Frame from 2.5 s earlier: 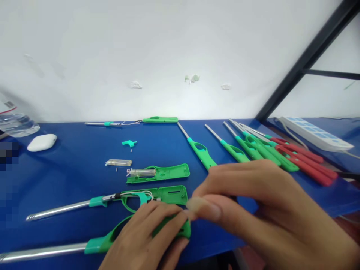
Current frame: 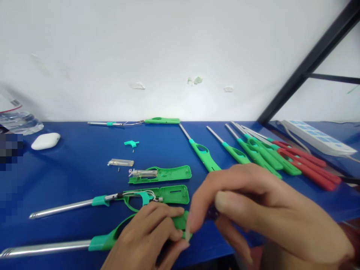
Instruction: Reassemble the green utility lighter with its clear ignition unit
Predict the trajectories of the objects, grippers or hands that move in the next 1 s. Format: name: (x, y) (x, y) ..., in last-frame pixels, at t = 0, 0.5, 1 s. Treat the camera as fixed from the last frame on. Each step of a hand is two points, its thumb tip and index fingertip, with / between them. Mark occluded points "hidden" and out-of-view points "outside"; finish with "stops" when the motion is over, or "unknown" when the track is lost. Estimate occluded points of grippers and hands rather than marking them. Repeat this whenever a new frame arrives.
right hand: (198, 210)/(192, 239) (192, 224)/(184, 228) (186, 237)/(188, 230)

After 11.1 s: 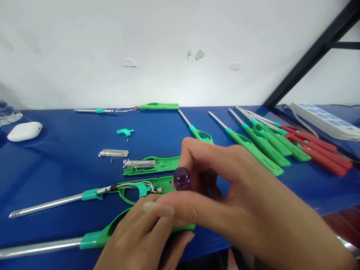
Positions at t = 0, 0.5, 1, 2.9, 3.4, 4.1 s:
screwdriver with purple and red handle: (182, 182) (182, 182) (182, 183) (192, 185) (189, 176) (186, 171)
right hand: (136, 200)/(192, 201) (144, 197)/(193, 201) (143, 198)/(194, 201) (150, 195)/(216, 199) (150, 186)/(210, 187) (148, 179)/(198, 181)

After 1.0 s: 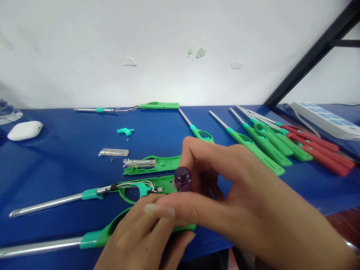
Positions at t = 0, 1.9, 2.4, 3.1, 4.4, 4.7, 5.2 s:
screwdriver with purple and red handle: (183, 182) (193, 185) (190, 176) (187, 171) (184, 168) (181, 164) (182, 162)
left hand: (180, 229)/(184, 214) (182, 225)/(185, 221) (184, 222)/(188, 219) (182, 220)/(188, 220) (183, 221)/(190, 218) (181, 223)/(189, 219) (183, 220)/(191, 212)
right hand: (143, 197)/(195, 201) (150, 195)/(217, 199) (151, 185)/(211, 186) (148, 179)/(199, 181) (145, 176)/(197, 180) (147, 172)/(197, 178) (148, 169)/(195, 176)

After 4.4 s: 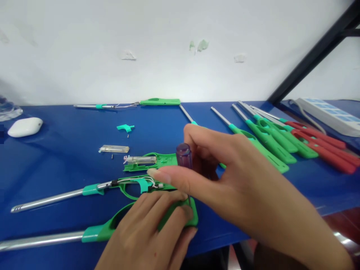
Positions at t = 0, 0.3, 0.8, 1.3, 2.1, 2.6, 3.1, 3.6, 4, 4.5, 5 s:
screwdriver with purple and red handle: (185, 164) (182, 159) (183, 158) (183, 158) (183, 157) (181, 154) (184, 158) (187, 161) (193, 159) (217, 135) (233, 135)
left hand: (184, 218)/(191, 215) (182, 220)/(191, 216) (184, 217)/(192, 209) (183, 218)/(192, 210) (185, 216)/(193, 207) (186, 216)/(193, 207) (186, 218)/(194, 208) (184, 222)/(193, 210) (184, 222)/(193, 211) (184, 219)/(193, 210) (184, 218)/(193, 213)
right hand: (145, 172)/(199, 177) (147, 168)/(199, 174) (148, 165)/(197, 172) (149, 163)/(196, 176) (151, 159)/(199, 176) (149, 158)/(198, 176) (148, 166)/(191, 180) (141, 175)/(182, 186) (145, 168)/(184, 183) (192, 107)/(209, 143) (222, 79)/(232, 142)

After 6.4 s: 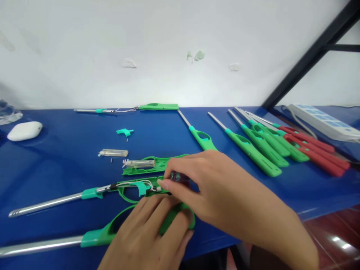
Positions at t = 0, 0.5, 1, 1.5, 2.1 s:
left hand: (181, 220)/(192, 207) (180, 224)/(193, 208) (175, 221)/(191, 208) stops
right hand: (161, 183)/(177, 195) (154, 190)/(169, 199) (156, 190)/(168, 198) (158, 187)/(168, 196) (160, 185)/(173, 195)

